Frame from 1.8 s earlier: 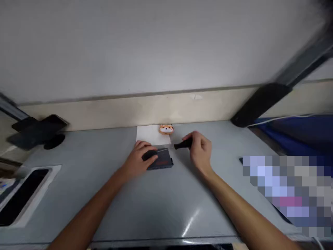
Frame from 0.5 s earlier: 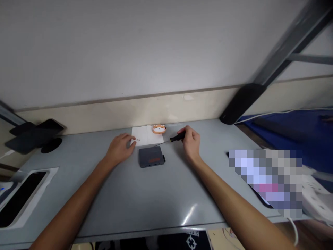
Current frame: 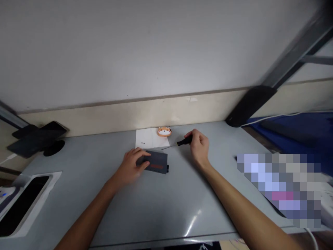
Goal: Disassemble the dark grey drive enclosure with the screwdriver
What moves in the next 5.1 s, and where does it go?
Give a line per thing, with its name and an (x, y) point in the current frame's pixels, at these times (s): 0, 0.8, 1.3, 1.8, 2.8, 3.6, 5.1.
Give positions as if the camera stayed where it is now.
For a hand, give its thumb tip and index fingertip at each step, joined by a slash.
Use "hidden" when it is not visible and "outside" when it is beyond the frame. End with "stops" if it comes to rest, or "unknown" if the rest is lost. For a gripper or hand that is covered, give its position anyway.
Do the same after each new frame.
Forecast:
black and yellow screwdriver: (183, 142) (173, 153) (173, 153) (167, 167) (182, 144) (181, 144) (190, 151)
drive enclosure body with circuit board: (155, 163) (141, 172) (142, 172) (142, 172) (156, 171) stops
dark grey enclosure cover with red logo: (155, 162) (142, 171) (142, 171) (142, 171) (156, 170) stops
left hand: (148, 161)/(151, 157) (139, 154)/(145, 158) (141, 155)/(145, 159) (140, 155)/(145, 158) (152, 157)/(149, 161) (147, 152)/(149, 152) (152, 181)/(156, 163)
right hand: (194, 132)/(186, 138) (179, 140)/(174, 151) (180, 139)/(175, 150) (170, 149)/(167, 164) (195, 131)/(186, 139) (193, 130)/(185, 138) (191, 132)/(190, 143)

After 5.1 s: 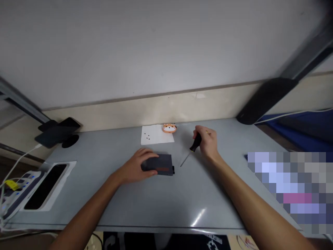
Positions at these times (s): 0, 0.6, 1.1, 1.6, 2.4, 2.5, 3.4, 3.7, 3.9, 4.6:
black and yellow screwdriver: (194, 146) (194, 148) (189, 151) (179, 161) (175, 158) (180, 155) (172, 153) (172, 155) (172, 155) (168, 147)
dark grey enclosure cover with red logo: (159, 163) (161, 162) (161, 161) (161, 161) (170, 158) (174, 157) hidden hidden hidden (183, 158)
left hand: (156, 173)/(160, 157) (157, 173)/(160, 157) (157, 173)/(160, 156) (157, 172)/(160, 156) (155, 174)/(158, 155) (154, 173)/(158, 155) (155, 166)/(160, 158) (156, 168)/(161, 161) (155, 167)/(161, 163) (160, 169)/(162, 161)
right hand: (196, 127)/(195, 138) (198, 131)/(195, 142) (195, 135)/(192, 148) (184, 149)/(183, 163) (182, 144)/(180, 157) (186, 139)/(185, 153) (177, 144)/(176, 154) (177, 143)/(176, 153) (178, 144)/(177, 154) (171, 140)/(168, 139)

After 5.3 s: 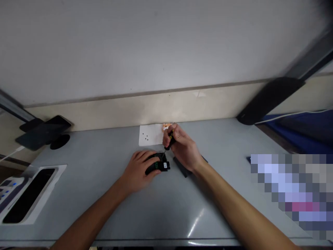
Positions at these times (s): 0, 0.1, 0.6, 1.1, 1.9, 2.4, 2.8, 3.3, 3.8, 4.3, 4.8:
left hand: (159, 170)/(161, 161) (158, 170)/(161, 161) (158, 170)/(161, 161) (158, 169)/(161, 162) (158, 170)/(161, 162) (157, 170)/(159, 160) (156, 165)/(160, 159) (155, 165)/(160, 160) (154, 164)/(160, 159) stops
right hand: (173, 129)/(172, 134) (172, 130)/(172, 135) (170, 133)/(168, 137) (180, 125)/(171, 133) (175, 129)/(174, 132) (182, 126)/(172, 132) (179, 129)/(171, 136) stops

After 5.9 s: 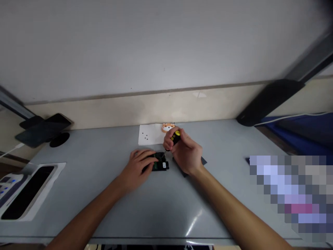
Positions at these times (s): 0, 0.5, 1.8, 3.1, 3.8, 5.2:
black and yellow screwdriver: (174, 140) (175, 140) (175, 140) (183, 137) (192, 135) (151, 138)
left hand: (152, 162)/(159, 162) (151, 160)/(157, 159) (150, 161)/(157, 161) (152, 160)/(155, 160) (160, 138)/(161, 138) (145, 150)/(145, 156)
right hand: (181, 128)/(173, 137) (181, 129)/(174, 138) (180, 130)/(172, 139) (196, 123)/(187, 131) (200, 117)/(192, 126) (152, 118)/(151, 132)

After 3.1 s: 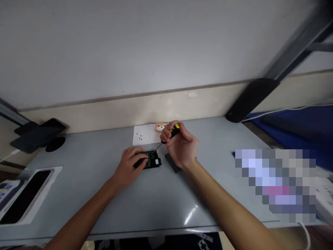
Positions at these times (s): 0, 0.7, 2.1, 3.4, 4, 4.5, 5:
black and yellow screwdriver: (170, 135) (179, 133) (142, 138) (145, 138) (138, 136) (140, 137) (143, 136)
left hand: (145, 159)/(148, 159) (152, 138)/(154, 137) (138, 150)/(139, 155) stops
right hand: (181, 122)/(173, 129) (185, 117)/(179, 125) (142, 119)/(142, 132) (148, 122)/(145, 132) (143, 125)/(138, 132) (143, 124)/(141, 133) (148, 122)/(149, 129)

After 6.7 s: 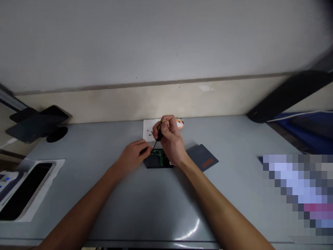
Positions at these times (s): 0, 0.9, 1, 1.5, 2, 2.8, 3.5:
black and yellow screwdriver: (159, 135) (161, 134) (161, 135) (162, 132) (162, 132) (157, 133) (167, 130)
right hand: (162, 120)/(163, 125) (169, 118)/(161, 126) (162, 122)/(161, 125) (168, 118)/(164, 121) (168, 116)/(163, 122) (162, 122)/(155, 129) (174, 114)/(167, 126)

